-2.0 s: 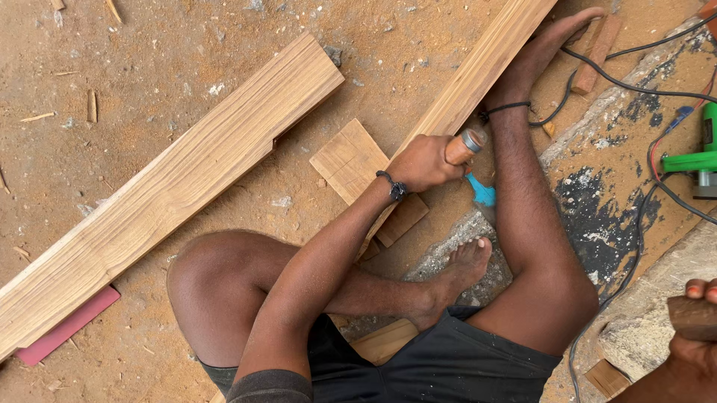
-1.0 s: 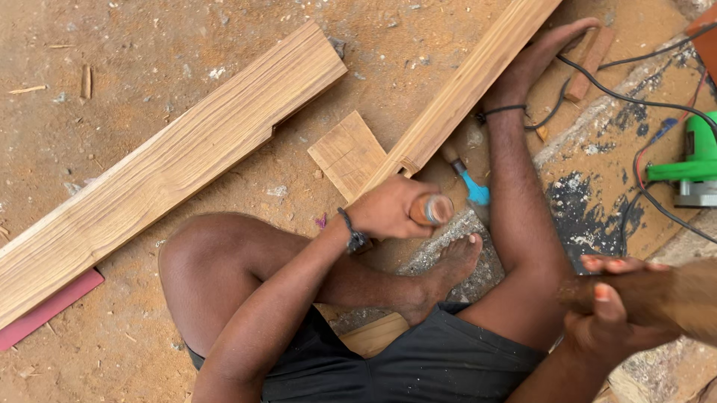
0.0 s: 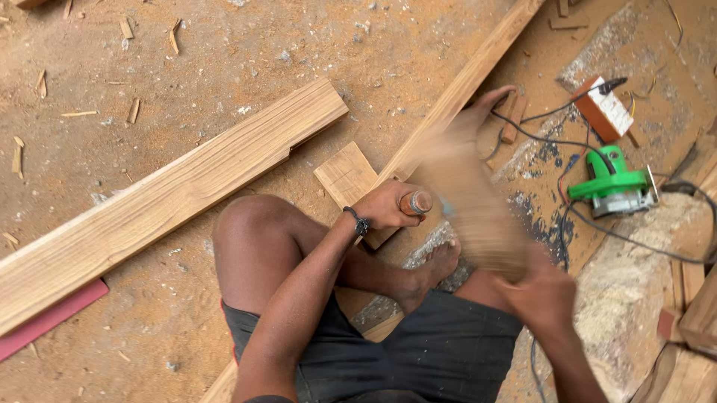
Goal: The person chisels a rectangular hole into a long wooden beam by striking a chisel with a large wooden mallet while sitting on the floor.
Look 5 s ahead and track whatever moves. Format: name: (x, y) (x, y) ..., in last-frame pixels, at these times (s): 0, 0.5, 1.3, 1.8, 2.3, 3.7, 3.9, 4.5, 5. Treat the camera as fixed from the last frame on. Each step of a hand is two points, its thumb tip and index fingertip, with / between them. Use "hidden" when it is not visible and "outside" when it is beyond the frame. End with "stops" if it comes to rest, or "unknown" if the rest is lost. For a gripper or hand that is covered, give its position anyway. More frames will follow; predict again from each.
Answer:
wooden-handled chisel with metal ring: (412, 204) (394, 220) (384, 216) (418, 200) (459, 168) (444, 226) (428, 185) (429, 198) (434, 188)
large wooden mallet: (476, 213) outside (459, 226) (565, 267) (573, 264) (577, 246) (579, 258) (711, 333) (521, 199)
left hand: (420, 229)/(420, 215) (400, 239)/(396, 226) (395, 237)/(395, 222) (430, 205)/(425, 193) (471, 189)/(467, 166) (447, 241)/(448, 220) (438, 210)/(435, 194) (441, 218)/(442, 198) (440, 214)/(441, 199)
right hand: (468, 239)/(507, 207) (514, 143)/(550, 136) (469, 307)/(499, 274) (517, 313)/(520, 309) (524, 309)/(525, 308) (520, 293)/(526, 287) (517, 306)/(522, 300) (672, 317)/(707, 289) (512, 276)/(549, 254)

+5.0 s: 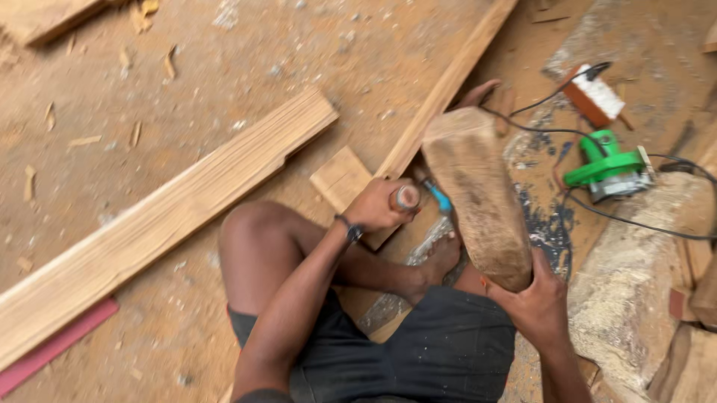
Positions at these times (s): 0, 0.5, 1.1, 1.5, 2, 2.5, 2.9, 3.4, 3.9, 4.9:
wooden-handled chisel with metal ring: (402, 199) (394, 215) (387, 220) (385, 212) (377, 204) (377, 200) (380, 189) (388, 201) (392, 202) (367, 231)
large wooden mallet: (482, 201) (696, 295) (546, 210) outside (464, 216) outside (439, 198) (447, 205) (456, 212) (440, 213)
left hand: (411, 223)/(410, 209) (407, 229)/(399, 217) (401, 231)/(390, 222) (400, 226)/(390, 218) (391, 221)/(380, 214) (387, 220)/(381, 209) (395, 208)/(394, 197) (402, 215)/(394, 202) (399, 218)/(398, 205) (403, 199)/(400, 190)
right hand: (485, 276)/(515, 251) (465, 101)/(474, 99) (506, 287)/(540, 266) (687, 278)/(715, 247) (473, 286)/(507, 256) outside (463, 271)/(495, 236) (434, 73)/(488, 72) (472, 277)/(501, 243) (459, 292)/(484, 262)

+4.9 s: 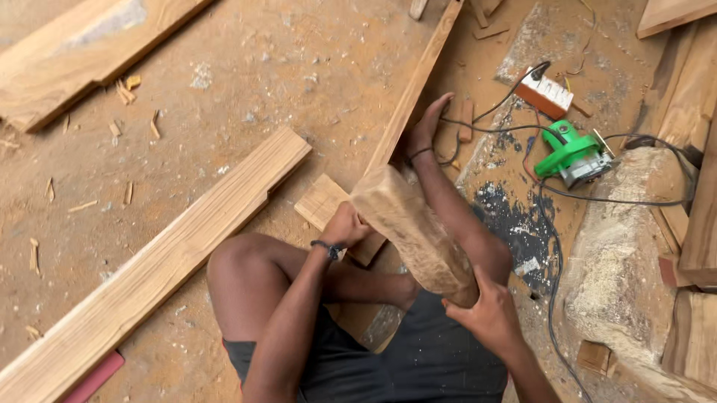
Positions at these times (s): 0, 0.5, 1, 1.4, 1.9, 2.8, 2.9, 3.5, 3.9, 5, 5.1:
wooden-handled chisel with metal ring: (347, 265) (336, 281) (372, 212) (288, 169) (310, 189) (351, 217) (343, 214) (359, 225) (379, 225) (357, 222) (357, 224)
large wooden mallet: (417, 237) (500, 283) (521, 277) (531, 275) (512, 264) (520, 272) (516, 274) (515, 260) (587, 248) (468, 190) (395, 236)
left hand: (380, 228)/(378, 221) (357, 293)/(348, 282) (393, 202)/(378, 195) (304, 164)/(284, 161) (340, 198)/(320, 190) (370, 222)/(358, 219) (367, 224)/(355, 223) (368, 236)/(363, 224) (383, 241)/(383, 224) (362, 239)/(362, 223) (362, 240)/(363, 217)
right hand: (446, 314)/(467, 280) (480, 340)/(485, 335) (460, 237)/(481, 241) (406, 121)/(447, 115) (401, 128)/(438, 115) (396, 119)/(440, 114) (395, 120)/(441, 114) (411, 158)/(448, 154) (553, 243)/(561, 239) (394, 216)/(429, 178) (422, 289)/(450, 244)

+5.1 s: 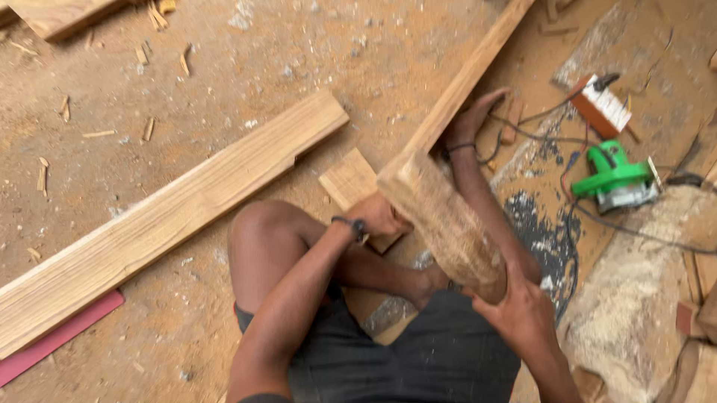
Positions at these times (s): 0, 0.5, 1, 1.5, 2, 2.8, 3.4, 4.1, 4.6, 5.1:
wooden-handled chisel with metal ring: (406, 206) (406, 217) (419, 205) (408, 217) (406, 203) (399, 222) (398, 235) (428, 187) (409, 175) (365, 196)
large wooden mallet: (446, 227) (698, 331) (642, 306) (597, 287) (661, 278) (688, 305) (457, 240) (580, 260) (547, 247) (563, 240)
left hand: (410, 225)/(414, 200) (412, 236)/(414, 217) (431, 214)/(424, 199) (416, 229)/(416, 210) (414, 224)/(412, 209) (406, 242)/(407, 229) (405, 246)/(408, 214) (438, 199)/(431, 181) (437, 187)/(428, 173) (397, 206)/(380, 195)
right hand: (465, 288)/(505, 247) (467, 87)/(503, 91) (449, 100)/(498, 101) (452, 103)/(497, 102) (450, 88)/(494, 87) (484, 188)/(500, 183) (472, 292)/(509, 247) (525, 305)/(557, 296) (514, 288)/(560, 270) (522, 291)/(564, 275)

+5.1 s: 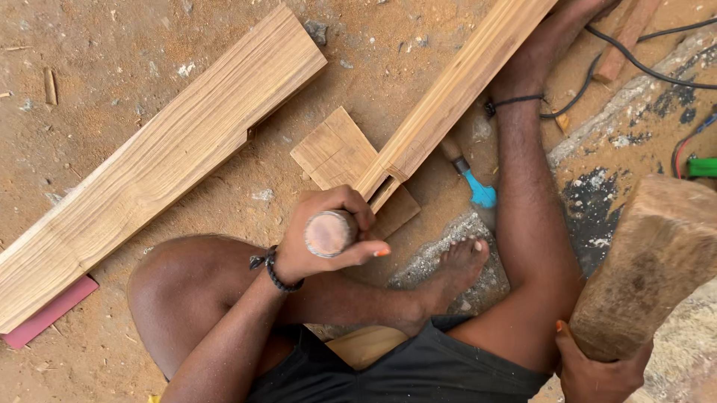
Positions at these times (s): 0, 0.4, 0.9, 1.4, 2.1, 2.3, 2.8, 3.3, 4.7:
wooden-handled chisel with metal ring: (334, 232) (359, 234) (399, 266) (396, 300) (398, 240) (393, 251) (396, 252) (382, 290) (394, 258)
large wooden mallet: (644, 274) (600, 268) outside (468, 304) (682, 293) (463, 280) (472, 290) (478, 298) outside
left hand: (383, 251)/(359, 228) (392, 267)/(371, 248) (404, 294)/(403, 262) (408, 311)/(424, 279) (399, 270)/(406, 236) (393, 275)/(407, 240) (402, 280)/(406, 249) (397, 294)/(403, 267) (407, 286)/(407, 265)
right hand: (559, 329)/(629, 324) (549, 330)/(625, 324) (631, 375)/outside (495, 379)/(560, 340) (509, 322)/(578, 293) (492, 365)/(555, 328) (506, 34)/(604, 33) (500, 364)/(560, 331) outside

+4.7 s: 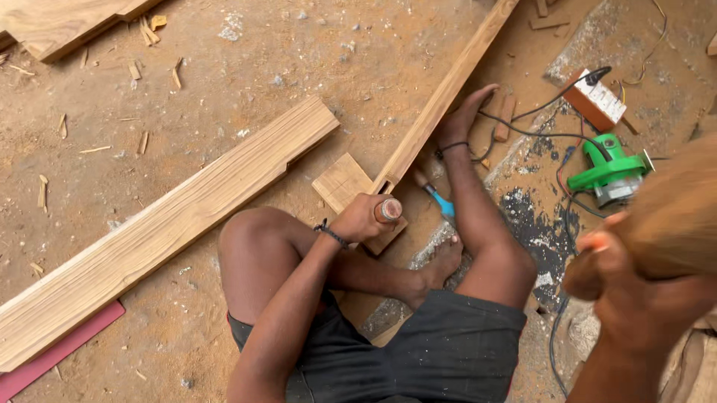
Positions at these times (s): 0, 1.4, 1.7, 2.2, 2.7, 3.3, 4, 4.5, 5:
wooden-handled chisel with metal ring: (387, 210) (428, 167) (429, 178) (389, 227) (386, 219) (391, 230) (381, 232) (375, 227) (339, 276)
large wooden mallet: (670, 224) (481, 240) (511, 245) (515, 237) (627, 202) (712, 251) outside (433, 245) (476, 283)
left hand: (398, 229)/(396, 216) (433, 177)/(427, 159) (435, 196)/(438, 178) (402, 239)/(399, 223) (398, 237)/(398, 223) (393, 254)/(395, 239) (392, 252)/(390, 240) (391, 236)/(380, 229) (360, 274)/(356, 270)
right hand: (601, 240)/(627, 232) (472, 297)/(481, 288) (490, 300)/(490, 300) (486, 289)/(488, 287) (467, 152)/(528, 142) (432, 165)/(491, 137) outside (459, 314)/(486, 279) (471, 339)/(491, 324)

